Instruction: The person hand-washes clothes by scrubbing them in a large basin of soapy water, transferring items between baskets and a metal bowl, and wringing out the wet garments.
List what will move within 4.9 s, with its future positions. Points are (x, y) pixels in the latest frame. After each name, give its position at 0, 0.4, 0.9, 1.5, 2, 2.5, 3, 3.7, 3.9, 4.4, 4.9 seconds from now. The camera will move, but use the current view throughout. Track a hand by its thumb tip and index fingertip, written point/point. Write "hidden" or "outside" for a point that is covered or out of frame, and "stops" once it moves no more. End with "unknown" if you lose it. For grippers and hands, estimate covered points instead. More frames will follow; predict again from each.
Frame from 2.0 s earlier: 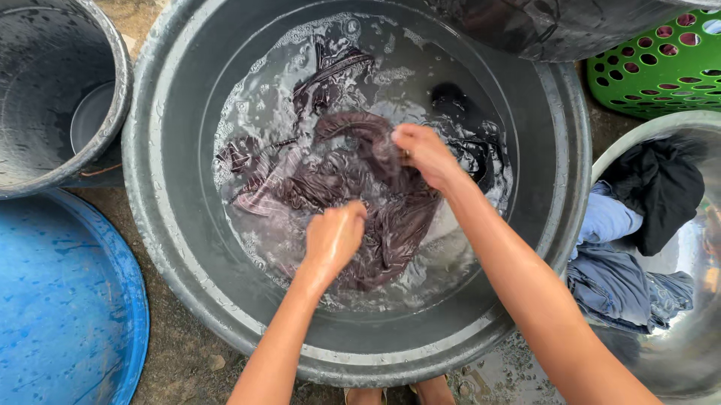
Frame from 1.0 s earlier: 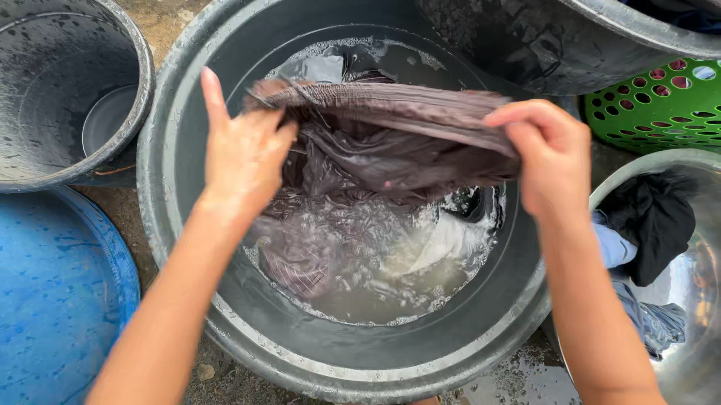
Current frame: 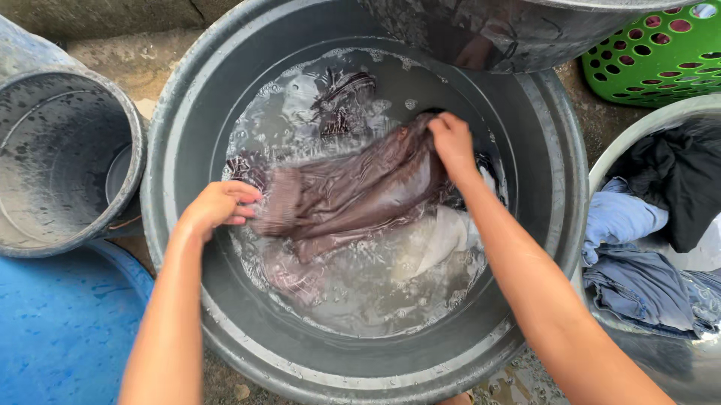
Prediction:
brown drawstring shorts: (349, 194) (365, 214) (338, 227) (328, 199) (228, 157) (319, 179) (328, 211) (368, 189) (353, 199) (355, 206) (354, 180)
left hand: (247, 199)/(260, 192) (329, 199)/(312, 175) (325, 204)/(342, 195) (321, 193)/(327, 185) (18, 159)/(92, 103) (294, 184)/(295, 185) (294, 188)/(314, 191) (251, 198)/(246, 199) (258, 190)/(251, 185) (369, 227)/(375, 230) (296, 171)/(290, 165)
right hand: (423, 121)/(427, 122) (400, 178)/(404, 166) (310, 244)/(324, 235) (340, 188)/(326, 165) (420, 154)/(410, 145) (405, 163)/(422, 157) (365, 160)/(370, 163) (523, 102)/(524, 110) (454, 139)/(462, 128) (430, 161)/(439, 149) (422, 160)/(435, 164)

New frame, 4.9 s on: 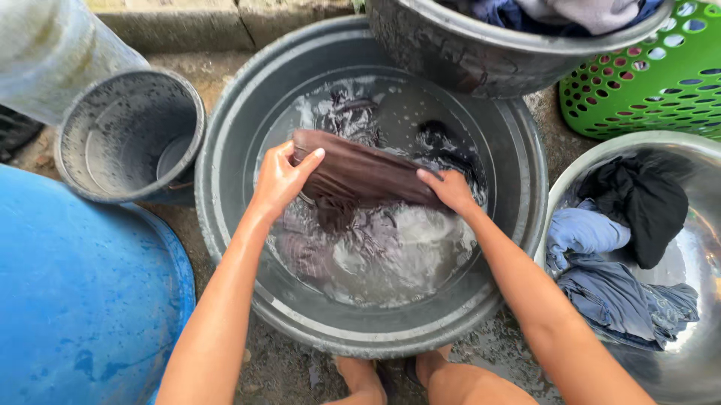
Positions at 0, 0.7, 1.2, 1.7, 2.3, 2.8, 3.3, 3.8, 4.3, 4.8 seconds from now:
brown drawstring shorts: (360, 178) (371, 193) (340, 202) (354, 183) (339, 169) (290, 99) (357, 156) (353, 202) (366, 216) (355, 212)
left hand: (319, 153)/(315, 152) (359, 209)/(352, 191) (336, 172)/(355, 170) (342, 174)/(361, 178) (277, 151)/(313, 153) (232, 82)/(288, 42) (302, 167)/(305, 175) (318, 178)/(323, 180) (350, 225)/(345, 209) (354, 247)/(348, 212)
right hand: (418, 174)/(429, 181) (393, 190)/(402, 169) (297, 256)/(319, 250) (339, 213)/(351, 216) (407, 125)/(411, 117) (361, 189)/(360, 182) (385, 174)/(396, 175) (374, 182)/(387, 183) (381, 225)/(383, 227) (331, 187)/(340, 187)

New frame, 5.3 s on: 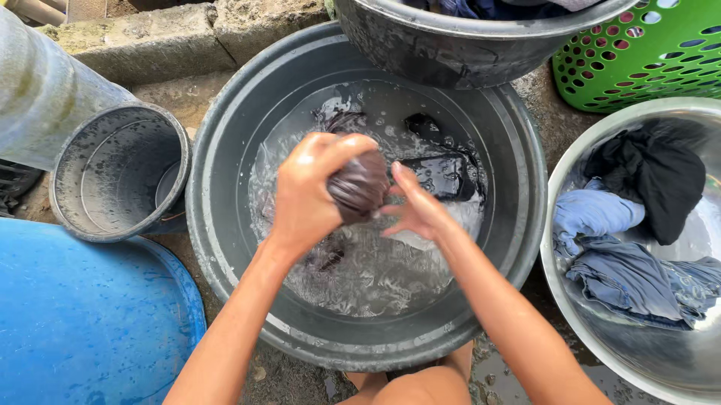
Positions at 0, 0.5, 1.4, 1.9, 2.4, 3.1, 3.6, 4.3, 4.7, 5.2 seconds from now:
brown drawstring shorts: (355, 183) (298, 202) (290, 193) (328, 232) (481, 210) (597, 182) (613, 174) stops
maroon striped garment: (341, 120) (341, 120) (341, 120) (341, 120) (341, 120) (341, 120) (339, 143) (337, 169) (327, 173) (322, 202)
left hand: (369, 195)/(361, 147) (293, 203)/(283, 176) (316, 185)/(324, 173) (335, 213)/(338, 208) (453, 199)/(441, 191) (534, 216)/(531, 175) (399, 172)/(392, 149) (349, 221)/(329, 203) (311, 187)/(307, 181) (302, 181)/(318, 178)
right hand: (397, 168)/(393, 165) (362, 175)/(336, 173) (291, 240)/(298, 237) (285, 286)/(293, 282) (576, 226)/(570, 216) (700, 190)/(692, 187) (551, 176)/(540, 163) (358, 188)/(352, 162) (334, 181)/(343, 180) (314, 143)/(327, 151)

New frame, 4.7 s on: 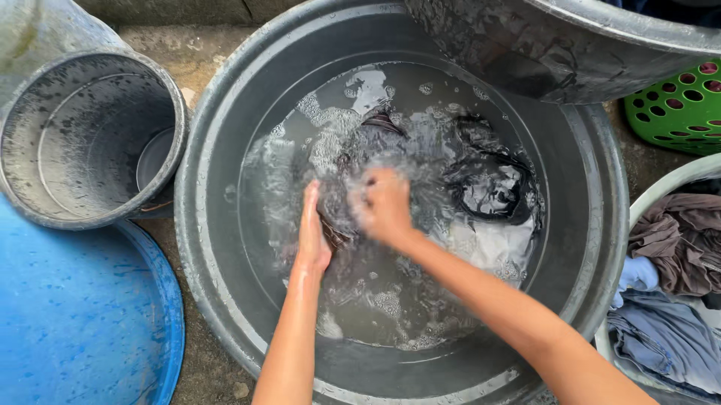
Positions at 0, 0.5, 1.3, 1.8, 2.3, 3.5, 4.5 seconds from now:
maroon striped garment: (351, 191) (344, 231) (350, 201) (355, 212) (362, 224) (226, 164) (340, 219)
left hand: (323, 200)/(316, 188) (317, 195)/(336, 193) (303, 223)/(289, 216) (305, 231)/(302, 224) (404, 272)/(379, 226) (69, 251)/(128, 173) (311, 246)/(314, 230)
right hand: (355, 198)/(365, 199) (339, 148)/(352, 160) (399, 155)/(400, 151) (430, 210)/(425, 196) (424, 194)/(421, 191) (375, 134)/(381, 90) (367, 226)/(369, 190)

